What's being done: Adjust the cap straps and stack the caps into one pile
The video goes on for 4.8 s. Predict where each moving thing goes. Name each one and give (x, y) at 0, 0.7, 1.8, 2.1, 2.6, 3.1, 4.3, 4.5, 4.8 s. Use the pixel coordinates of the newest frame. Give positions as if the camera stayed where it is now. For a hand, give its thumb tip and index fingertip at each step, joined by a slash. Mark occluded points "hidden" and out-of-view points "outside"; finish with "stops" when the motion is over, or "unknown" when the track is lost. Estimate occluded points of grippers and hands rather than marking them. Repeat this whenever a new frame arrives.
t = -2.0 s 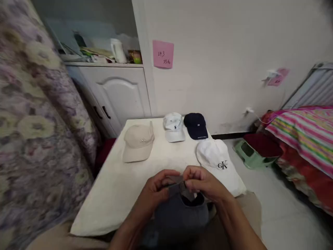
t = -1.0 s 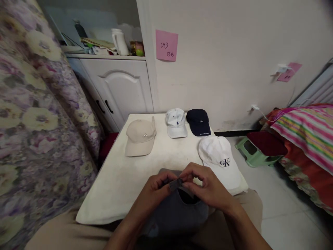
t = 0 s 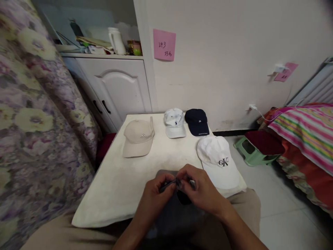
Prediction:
left hand: (177, 183)/(177, 185) (177, 184)/(181, 181) (176, 182)/(175, 181) (176, 183)/(176, 180) (173, 183)/(173, 181) (167, 183)/(168, 180) (165, 182)/(169, 184) (164, 183)/(168, 186) (166, 183)/(166, 186)
right hand: (184, 182)/(179, 181) (183, 182)/(180, 179) (181, 187)/(180, 183) (182, 189)/(183, 185) (176, 185)/(179, 181) (172, 179)/(177, 180) (175, 180)/(172, 180) (176, 181)/(173, 182) (171, 181)/(175, 181)

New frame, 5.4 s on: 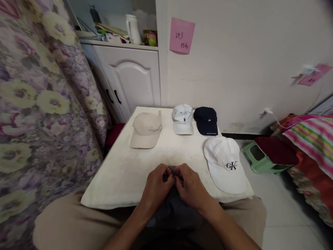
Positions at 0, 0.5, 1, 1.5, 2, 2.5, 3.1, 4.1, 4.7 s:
left hand: (170, 175)/(171, 178) (171, 176)/(174, 179) (169, 175)/(172, 178) (169, 177)/(170, 180) (170, 178)/(171, 180) (170, 179)/(171, 181) (173, 181)/(173, 176) (174, 182)/(174, 186) (172, 177)/(176, 183)
right hand: (179, 178)/(174, 176) (180, 175)/(177, 174) (179, 175)/(176, 175) (178, 176)/(179, 177) (178, 179)/(179, 178) (177, 179)/(180, 179) (178, 174)/(176, 171) (179, 175)/(181, 179) (185, 167)/(187, 171)

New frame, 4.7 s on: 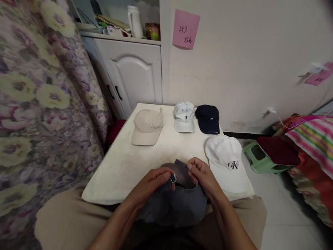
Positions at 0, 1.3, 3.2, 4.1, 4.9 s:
gray cap with Always lettering: (176, 203) (176, 199) (173, 178) stops
left hand: (173, 175)/(177, 181) (169, 164)/(166, 177) (153, 157)/(163, 148) (157, 162)/(162, 162) (154, 157)/(161, 157)
right hand: (186, 165)/(189, 169) (185, 179)/(185, 174) (197, 161)/(189, 163) (193, 164)/(190, 163) (192, 162)/(188, 159)

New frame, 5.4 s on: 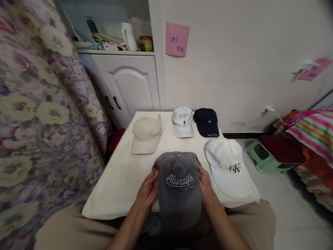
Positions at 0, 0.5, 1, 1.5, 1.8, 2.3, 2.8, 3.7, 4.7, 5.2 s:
gray cap with Always lettering: (178, 186) (178, 183) (180, 182) (154, 145) (146, 96) (142, 128) (143, 134) (144, 136) stops
left hand: (161, 172)/(161, 167) (156, 171)/(158, 166) (172, 203)/(172, 189) (137, 154)/(141, 138) (129, 101)/(129, 93) (132, 137)/(131, 130) (131, 146)/(131, 142) (141, 151)/(130, 143) (144, 156)/(132, 142) (144, 155)/(132, 143)
right hand: (195, 163)/(190, 161) (193, 173)/(190, 166) (200, 164)/(190, 164) (191, 162)/(183, 163) (188, 164)/(184, 164) (187, 164)/(183, 164) (187, 165)/(183, 164) (183, 164)/(180, 163) unknown

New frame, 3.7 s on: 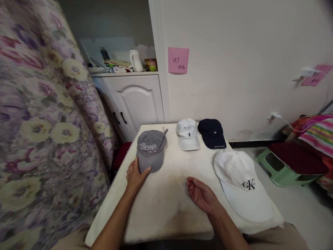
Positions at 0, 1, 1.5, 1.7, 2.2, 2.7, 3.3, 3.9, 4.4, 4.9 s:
left hand: (148, 165)/(137, 158) (152, 171)/(140, 157) (151, 171)/(139, 158) (151, 170)/(140, 158) (151, 170)/(140, 158) (151, 170)/(139, 159) (151, 170)/(139, 159) (148, 181)/(143, 173) (219, 190)/(215, 182) (227, 179)/(225, 174)

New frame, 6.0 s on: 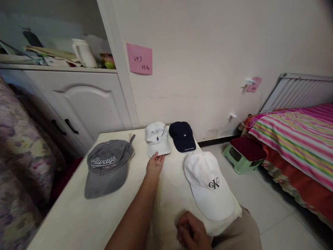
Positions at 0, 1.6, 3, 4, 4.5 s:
pale blue polo cap: (157, 139) (163, 235) outside outside outside
left hand: (155, 150)/(156, 149) (130, 234)/(142, 229) outside outside outside
right hand: (179, 226)/(180, 231) (188, 200)/(178, 199) outside outside outside

